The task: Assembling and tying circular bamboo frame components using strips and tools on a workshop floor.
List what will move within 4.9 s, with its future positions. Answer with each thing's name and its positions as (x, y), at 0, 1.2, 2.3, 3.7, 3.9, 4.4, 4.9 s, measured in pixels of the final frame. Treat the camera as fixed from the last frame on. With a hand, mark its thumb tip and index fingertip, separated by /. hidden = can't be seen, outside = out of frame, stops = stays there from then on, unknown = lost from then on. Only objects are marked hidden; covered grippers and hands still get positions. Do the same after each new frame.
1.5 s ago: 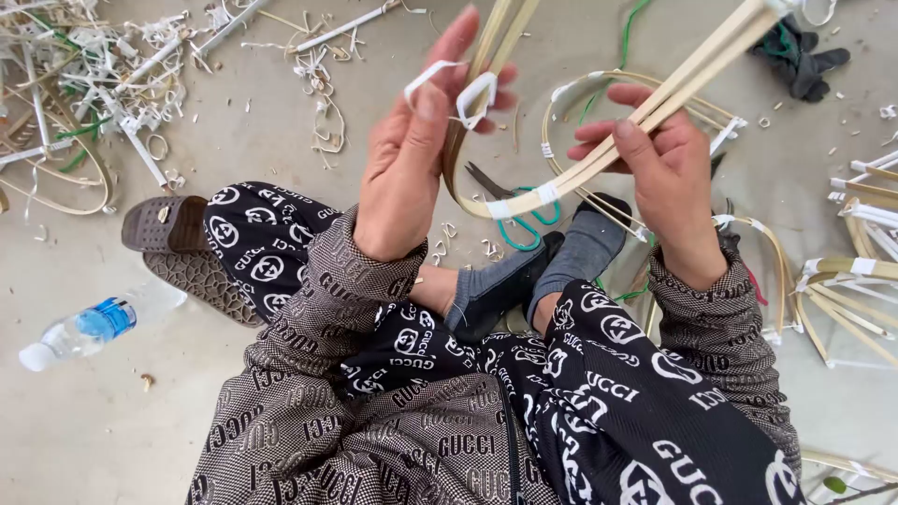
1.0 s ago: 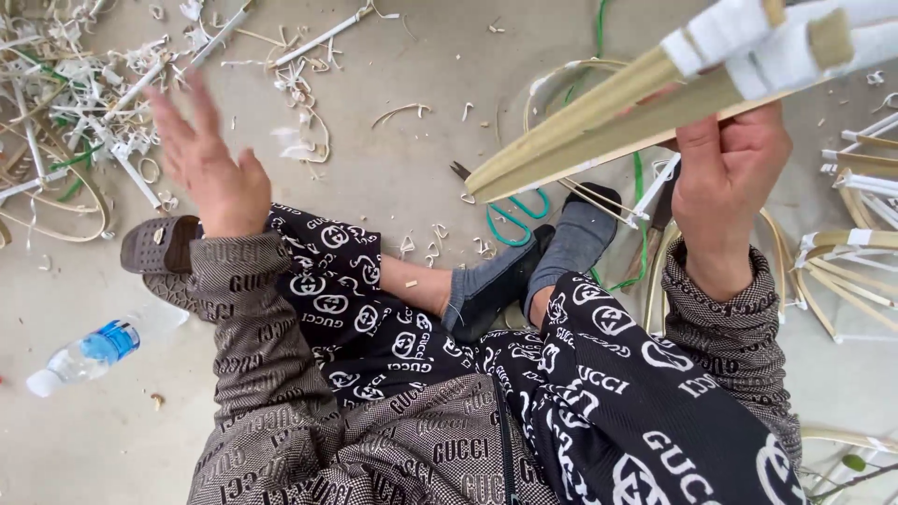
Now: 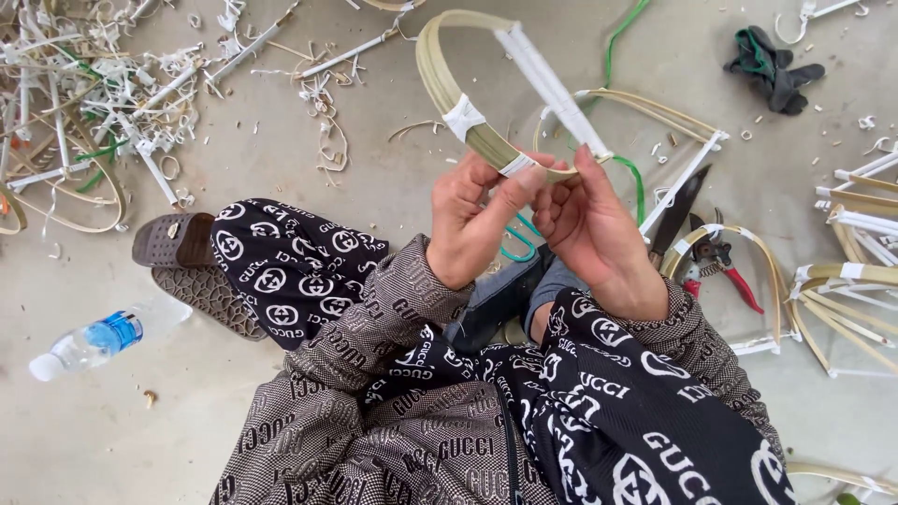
bamboo arch bundle with white ties: (508, 95) (526, 100) (525, 109) (542, 63) (615, 59) (574, 65) hidden
left hand: (527, 174)/(538, 159) (535, 173)/(539, 141) (530, 174)/(544, 149) (509, 164)/(529, 151) (498, 152)/(518, 122) (455, 161)/(462, 123) (454, 230)/(463, 212)
right hand: (589, 150)/(552, 174) (608, 150)/(570, 156) (603, 153)/(552, 149) (582, 152)/(559, 165) (619, 155)/(595, 153) (568, 157)/(561, 149) outside

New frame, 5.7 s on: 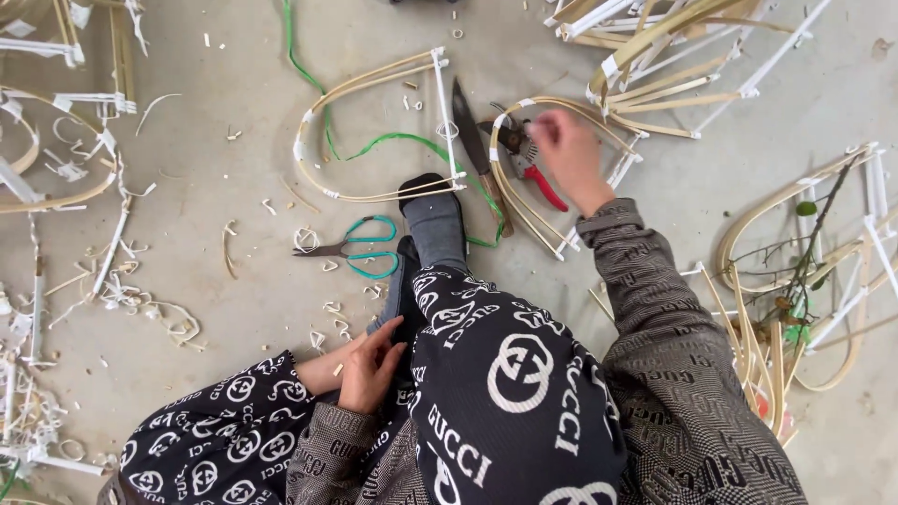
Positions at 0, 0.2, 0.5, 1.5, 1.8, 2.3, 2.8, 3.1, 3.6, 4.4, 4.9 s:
bamboo arch frame with white ties and crossbar: (561, 168) (574, 167) (534, 135) (138, 360) (143, 353) (148, 339) (156, 372) (188, 354) (222, 342) (214, 316) (228, 323)
green-handled scissors: (354, 248) (354, 248) (354, 248) (354, 248) (354, 248) (354, 248) (373, 276) (349, 305) (311, 378) (306, 369) (320, 370)
left hand: (403, 351)/(400, 319) (400, 349)/(397, 319) (368, 328)/(362, 298) (189, 394)/(163, 370) (200, 390)/(159, 370) (208, 383)/(168, 370) (213, 403)/(178, 391) (245, 392)/(205, 375) (273, 389)/(237, 359) (286, 387)/(251, 364) (295, 408)/(278, 382)
right hand: (539, 124)/(545, 118) (506, 150)/(515, 146) (538, 156)/(549, 147) (473, 118)/(476, 110) (510, 201)/(515, 188) (485, 184)/(486, 180) (404, 281)/(387, 257) (348, 340)/(356, 321) (327, 364)/(355, 400) (324, 382)/(354, 382) (351, 352)/(362, 397)

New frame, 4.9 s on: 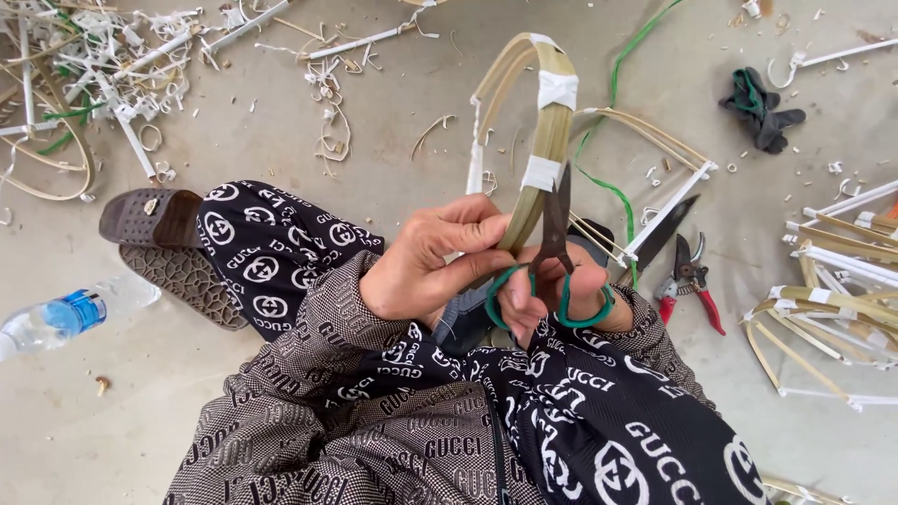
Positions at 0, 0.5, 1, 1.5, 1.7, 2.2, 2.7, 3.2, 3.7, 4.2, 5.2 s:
bamboo arch frame with white ties and crossbar: (530, 140) (499, 104) (518, 113) (512, 117) (515, 124) (525, 101) (498, 105) (506, 137) (430, 136) (433, 190) (436, 227)
green-handled scissors: (553, 252) (554, 242) (541, 246) (568, 245) (582, 246) (585, 244) (578, 239) (577, 246) (571, 247) (529, 267) (535, 273)
left hand: (499, 258)/(526, 228) (458, 206)/(465, 167) (501, 222)/(516, 193) (528, 233)/(542, 202) (536, 248)/(556, 210) (510, 233)/(543, 202) (492, 234)/(521, 197) (505, 261)/(541, 233) (350, 87)/(368, 72) (392, 54)/(410, 80) (418, 79)/(421, 112)
right hand: (608, 270)/(524, 300) (595, 264)/(538, 291) (608, 260)/(501, 298) (633, 262)/(528, 296) (643, 255)/(541, 298) (631, 263)/(549, 298) (619, 247)/(551, 285) (625, 252)/(538, 297) (630, 254)/(518, 277) (574, 283)/(513, 307) (587, 284)/(507, 310)

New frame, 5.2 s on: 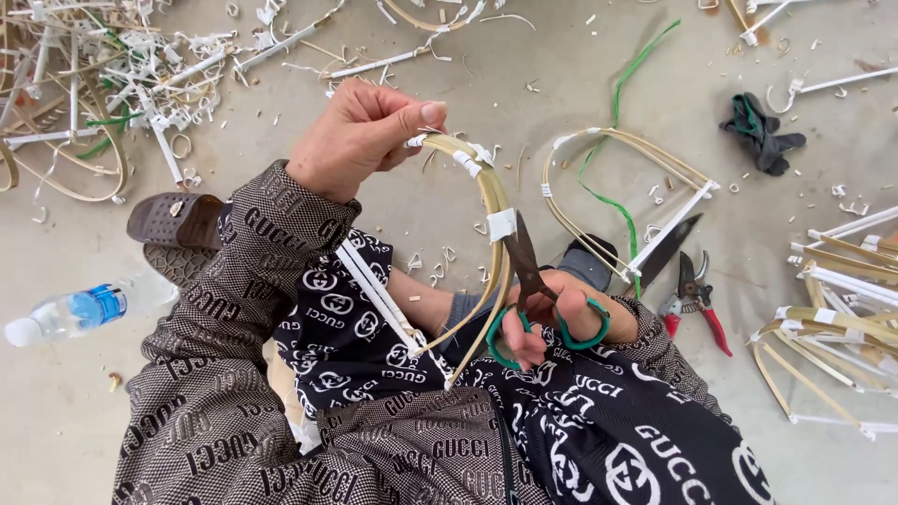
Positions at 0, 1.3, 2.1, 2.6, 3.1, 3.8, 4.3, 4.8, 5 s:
bamboo arch frame with white ties and crossbar: (442, 245) (426, 209) (546, 168) (391, 126) (442, 149) (385, 91) (470, 162) (487, 207) (489, 226)
single bamboo arch with white crossbar: hidden hidden hidden (661, 148) (463, 213) (493, 240) stops
green-handled scissors: (533, 288) (533, 278) (524, 229) (717, 197) (651, 155) (571, 176) (484, 239) (519, 235) (519, 235)
left hand: (435, 110)/(435, 139) (434, 108)/(434, 130) (502, 201)/(507, 156) (316, 112)/(314, 79) (397, 151)/(408, 126) (248, 81)/(261, 48) (355, 117)/(381, 103) (467, 230)/(483, 213) (477, 250)/(491, 236)
right hand: (582, 304)/(506, 329) (559, 297)/(516, 310) (489, 251)/(497, 219) (659, 195)/(675, 187) (558, 172)/(585, 103) (543, 191)/(550, 169) (514, 240)/(513, 220) (566, 239)/(576, 183) (545, 239)/(542, 227)

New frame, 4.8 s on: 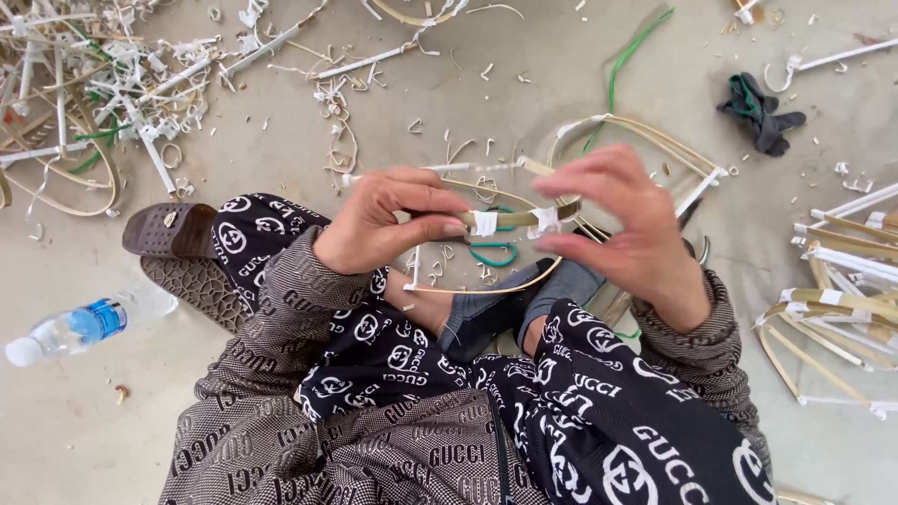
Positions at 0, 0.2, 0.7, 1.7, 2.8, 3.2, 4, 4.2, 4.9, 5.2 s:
bamboo arch frame with white ties and crossbar: (470, 203) (475, 221) (483, 255) (480, 225) (493, 184) (463, 235) (596, 146) (597, 207) (582, 224) (591, 227)
left hand: (452, 227)/(467, 209) (464, 247)/(478, 232) (487, 296)/(478, 298) (474, 263)/(485, 255) (449, 181)/(446, 150) (520, 214)/(537, 194) (586, 204)/(608, 148) (592, 215)/(609, 195) (545, 236)/(546, 222) (546, 225)/(556, 214)
right hand: (551, 231)/(557, 173) (533, 231)/(529, 219) (528, 211)/(519, 193) (567, 193)/(547, 176) (566, 197)/(555, 188) (543, 231)/(531, 224) (644, 206)/(638, 196) (616, 228)/(621, 212) (583, 240)/(592, 220) (585, 233)/(594, 215)

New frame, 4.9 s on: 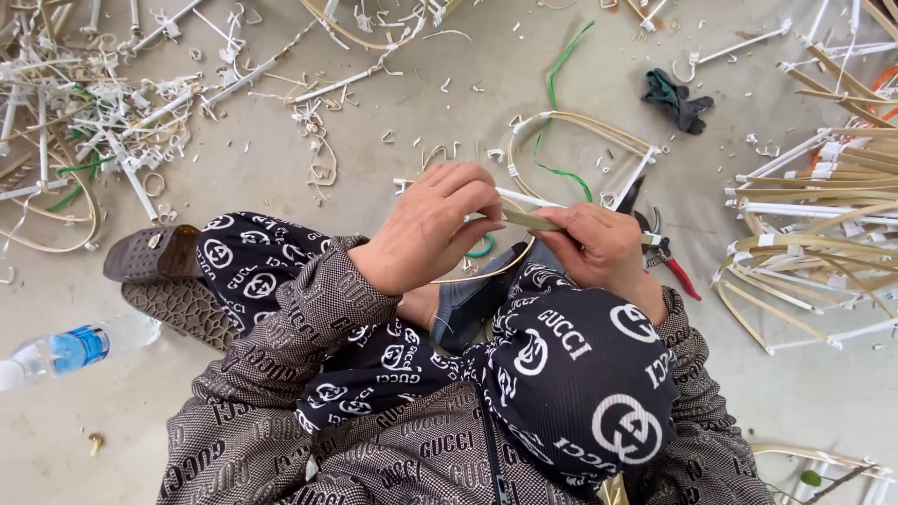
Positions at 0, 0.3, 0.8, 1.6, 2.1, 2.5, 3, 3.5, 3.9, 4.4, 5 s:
bamboo arch frame with white ties and crossbar: (526, 213) (534, 215) (809, 240) outside outside stops
single bamboo arch with white crossbar: (466, 231) (466, 231) (466, 231) (472, 191) (459, 107) (472, 135) (481, 189) (503, 193) (544, 181) (434, 161) hidden
left hand: (495, 230)/(492, 215) (495, 221)/(501, 207) (338, 169)/(334, 170) (413, 221)/(404, 176) (398, 167)/(365, 117) (394, 192)/(367, 139) (434, 231)/(421, 191) (450, 240)/(441, 198) (435, 209)/(425, 181) (353, 181)/(364, 175) (263, 225)/(254, 213)
right hand: (535, 232)/(538, 212) (535, 225)/(539, 206) outside/(882, 265) (796, 365)/(793, 362) (658, 246)/(658, 233) (592, 189)/(582, 174) (510, 220)/(501, 213) (525, 211)/(509, 202) (644, 138)/(613, 148) (600, 165)/(556, 172) (800, 254)/(826, 254)

